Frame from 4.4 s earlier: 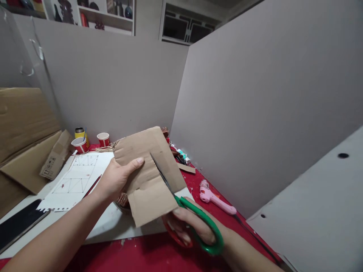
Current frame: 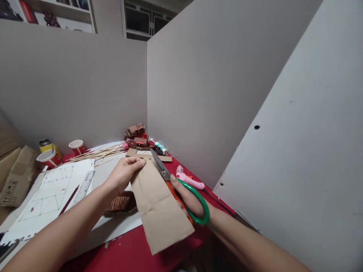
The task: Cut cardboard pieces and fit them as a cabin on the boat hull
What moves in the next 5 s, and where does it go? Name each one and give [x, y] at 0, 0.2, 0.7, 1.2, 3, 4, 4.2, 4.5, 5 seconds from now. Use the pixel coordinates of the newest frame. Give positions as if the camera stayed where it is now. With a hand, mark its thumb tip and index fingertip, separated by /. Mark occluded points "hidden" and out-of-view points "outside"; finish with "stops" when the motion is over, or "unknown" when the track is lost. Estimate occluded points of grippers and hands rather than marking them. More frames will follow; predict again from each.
green and orange scissors: [174, 184] [171, 173] [163, 169] [197, 167] [172, 159] [150, 176] stops
wide cardboard piece: [159, 206] [130, 179] [116, 181] [163, 165] [144, 165] [88, 139] [96, 138] [97, 142] [97, 144]
narrow cardboard strip: [160, 189] [159, 189] [159, 189] [159, 189] [86, 151] hidden hidden hidden hidden
left hand: [148, 161]/[145, 165] [118, 150]/[116, 154] [96, 160]/[94, 163] [141, 156]/[136, 159] [70, 154]/[73, 155] [112, 150]/[111, 143] [119, 150]/[119, 144] [123, 154]/[126, 156] [123, 156]/[125, 157]
right hand: [170, 174]/[170, 201] [163, 173]/[173, 189] [156, 173]/[161, 179] [178, 175]/[187, 173] [156, 170]/[165, 167] [144, 185]/[143, 177] [143, 184]/[143, 179] [144, 184]/[142, 183] [144, 182]/[148, 187]

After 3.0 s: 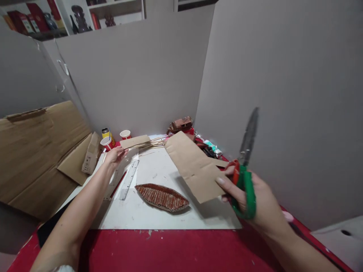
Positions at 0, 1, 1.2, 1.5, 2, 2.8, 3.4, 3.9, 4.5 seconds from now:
green and orange scissors: [243, 168] [204, 180] [203, 181] [203, 181] [203, 183] [204, 181] [203, 179] [199, 182] [200, 182]
wide cardboard piece: [195, 166] [142, 131] [148, 132] [148, 135] [148, 137] [152, 138] [154, 138] [148, 138] [149, 138]
left hand: [121, 142]/[123, 142] [165, 146]/[162, 137] [171, 147]/[169, 139] [174, 151]/[176, 153] [174, 153]/[174, 154] [178, 158]/[178, 160] [176, 152]/[176, 149] [169, 146]/[169, 146] [172, 150]/[171, 147]
right hand: [215, 176]/[226, 175] [197, 190]/[192, 178] [198, 190]/[192, 181] [199, 190]/[190, 185] [197, 188]/[198, 192] [196, 187]/[197, 188] [197, 181]/[200, 189] [193, 187]/[190, 186] [196, 186]/[191, 189]

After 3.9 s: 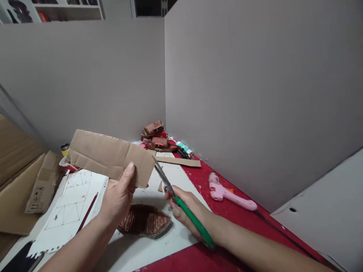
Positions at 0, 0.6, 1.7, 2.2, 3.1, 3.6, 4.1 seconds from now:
green and orange scissors: [176, 199] [177, 198] [180, 193] [182, 187] [181, 190] [186, 179] [204, 170]
wide cardboard piece: [111, 156] [111, 157] hidden [126, 162] [123, 159] [128, 160] [141, 181]
right hand: [169, 209]/[168, 204] [172, 208]/[169, 207] [169, 204]/[182, 203] [172, 198]/[183, 198] [171, 203]/[188, 200] [177, 186]/[183, 194] [181, 183]/[182, 173]

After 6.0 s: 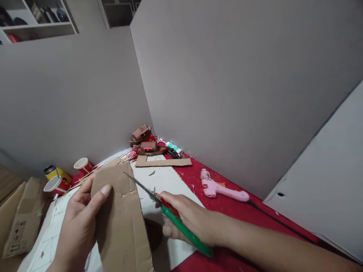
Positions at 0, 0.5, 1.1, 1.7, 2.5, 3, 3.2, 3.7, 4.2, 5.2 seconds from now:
green and orange scissors: [163, 208] [163, 209] [161, 209] [161, 205] [165, 206] [165, 207] [164, 207] [166, 208] [166, 207] [180, 187]
wide cardboard piece: [120, 221] [122, 218] [121, 214] [121, 211] [126, 228] [126, 230] [126, 231] [125, 233] [124, 236] [124, 198]
left hand: [115, 185]/[108, 169] [121, 185]/[111, 168] [122, 186]/[110, 170] [119, 182]/[111, 172] [120, 187]/[116, 178] [125, 190]/[124, 183] [126, 191]/[125, 184] [125, 192]/[124, 185] [127, 196]/[129, 191] [123, 188]/[117, 173]
right hand: [157, 234]/[163, 215] [156, 234]/[169, 218] [155, 236]/[166, 218] [156, 234]/[163, 213] [157, 224]/[162, 215] [156, 227]/[166, 219] [156, 229]/[165, 220] [157, 222]/[173, 221] [158, 221]/[172, 218] [160, 215]/[168, 208]

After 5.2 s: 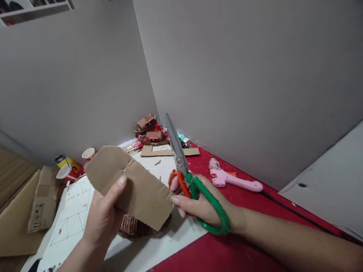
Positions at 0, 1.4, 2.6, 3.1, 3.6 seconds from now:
green and orange scissors: [187, 175] [173, 194] stops
wide cardboard piece: [129, 186] [88, 174] [98, 171] [82, 172] [84, 173]
left hand: [128, 176]/[121, 162] [117, 180]/[109, 160] [114, 174]/[108, 160] [97, 171]/[100, 162] [101, 172]/[105, 166]
right hand: [167, 202]/[174, 196] [167, 221]/[171, 201] [163, 209]/[179, 205] [165, 214]/[170, 198] [167, 214]/[180, 205]

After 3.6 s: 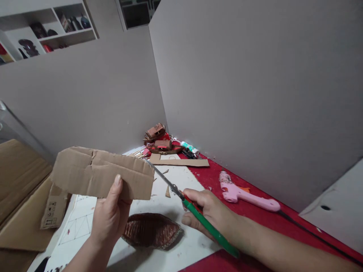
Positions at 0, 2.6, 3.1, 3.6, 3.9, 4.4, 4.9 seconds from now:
green and orange scissors: [185, 202] hidden [184, 207] [187, 207] [182, 192] [185, 186] hidden
wide cardboard piece: [103, 173] [148, 220] [146, 224] [145, 226] [148, 214] [145, 184] [191, 227]
left hand: [118, 174]/[120, 168] [136, 183]/[138, 170] [139, 186]/[141, 174] [141, 185]/[141, 176] [137, 180]/[137, 169] [132, 189]/[127, 178] [176, 256]/[218, 268]

